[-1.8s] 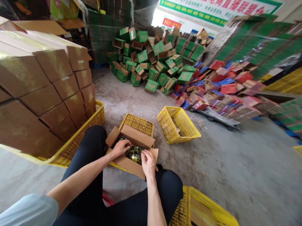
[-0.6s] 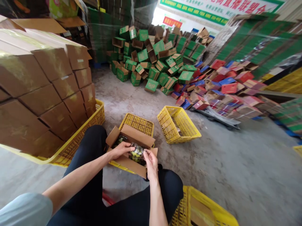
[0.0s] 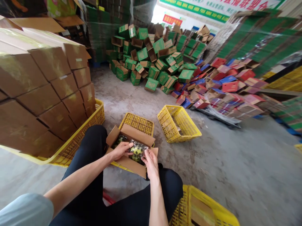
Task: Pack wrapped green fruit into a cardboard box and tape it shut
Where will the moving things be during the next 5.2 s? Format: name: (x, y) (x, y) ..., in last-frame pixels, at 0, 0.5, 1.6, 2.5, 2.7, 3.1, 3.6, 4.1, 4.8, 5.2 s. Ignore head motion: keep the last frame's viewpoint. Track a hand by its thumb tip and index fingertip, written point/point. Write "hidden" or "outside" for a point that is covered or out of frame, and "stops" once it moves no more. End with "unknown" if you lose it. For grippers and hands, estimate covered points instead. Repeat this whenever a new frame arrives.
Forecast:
plastic-wrapped green fruit: (137, 150) (139, 149) (138, 140) (138, 146) (138, 144) (136, 145) (137, 143) (137, 143) (138, 147) (137, 142)
left hand: (134, 144)/(135, 148) (135, 148)/(132, 151) (135, 141)/(137, 137) (135, 146)/(138, 143) (135, 143)/(136, 143) (134, 145)/(137, 141) (133, 149)/(138, 134) (134, 144)/(135, 142) (134, 143)/(137, 139) (134, 148)/(136, 142)
right hand: (145, 150)/(144, 150) (146, 150)/(144, 151) (142, 144)/(143, 139) (146, 143)/(143, 149) (145, 143)/(143, 144) (140, 148)/(141, 141) (143, 145)/(143, 143) (147, 142)/(140, 143) (141, 146)/(141, 145) (142, 145)/(142, 142)

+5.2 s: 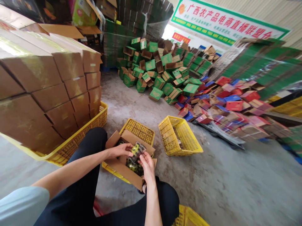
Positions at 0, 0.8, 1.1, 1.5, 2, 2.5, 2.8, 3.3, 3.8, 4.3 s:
plastic-wrapped green fruit: (137, 151) (136, 154) (136, 152) (137, 154) (137, 157) (136, 157) (135, 157) (133, 152) stops
left hand: (133, 156)/(135, 151) (134, 156)/(136, 151) (134, 154)/(135, 152) (131, 146)/(132, 145) (117, 151)/(119, 152) (119, 148)/(122, 148) (117, 150)/(119, 151) (128, 147)/(133, 146) (133, 149)/(136, 141) (134, 150)/(135, 147)

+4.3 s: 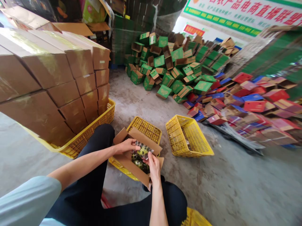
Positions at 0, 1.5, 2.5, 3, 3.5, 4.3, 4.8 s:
left hand: (141, 149)/(142, 146) (140, 142)/(137, 139) (139, 145)/(141, 142) (140, 142)/(138, 143) (140, 142)/(139, 141) (141, 149)/(141, 145) (140, 144)/(138, 144)
right hand: (149, 152)/(144, 152) (149, 152)/(148, 151) (150, 153)/(151, 148) (148, 155)/(149, 148) (151, 152)/(150, 152) (150, 153)/(149, 152) (147, 154)/(148, 150)

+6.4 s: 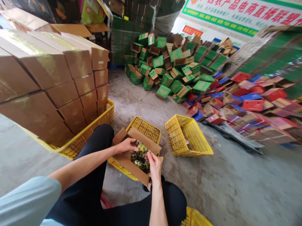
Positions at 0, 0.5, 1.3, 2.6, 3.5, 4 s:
left hand: (140, 151)/(140, 147) (140, 145)/(137, 148) (139, 143)/(132, 149) (138, 141)/(138, 141) (140, 146)/(140, 148) (139, 143)/(138, 148)
right hand: (148, 152)/(147, 149) (148, 152)/(146, 151) (148, 152)/(146, 154) (142, 156)/(147, 145) (146, 152)/(143, 157) (146, 152)/(143, 153)

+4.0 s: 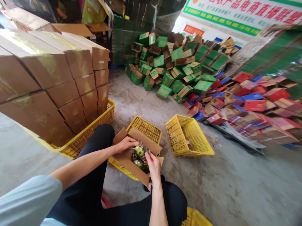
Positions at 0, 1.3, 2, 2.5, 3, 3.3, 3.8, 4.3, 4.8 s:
left hand: (139, 143)/(139, 148) (140, 147)/(139, 147) (139, 145)/(135, 148) (139, 144)/(140, 141) (140, 149)/(141, 149) (139, 147)/(141, 144) (140, 147)/(135, 148) stops
right hand: (146, 152)/(144, 153) (147, 154)/(146, 151) (146, 153)/(148, 147) (145, 154)/(146, 149) (147, 153)/(146, 150) (146, 154)/(148, 148) (149, 152)/(147, 152) stops

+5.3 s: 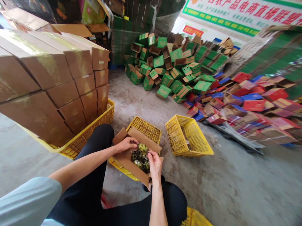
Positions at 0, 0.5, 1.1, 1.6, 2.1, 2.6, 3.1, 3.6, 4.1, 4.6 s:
left hand: (138, 148)/(138, 145) (139, 143)/(139, 140) (139, 153)/(140, 145) (140, 146)/(141, 149) (140, 145)/(140, 148) (137, 138)/(137, 147) (138, 146)/(139, 145) (139, 146)/(137, 145) (139, 149)/(140, 143) (139, 148)/(140, 142)

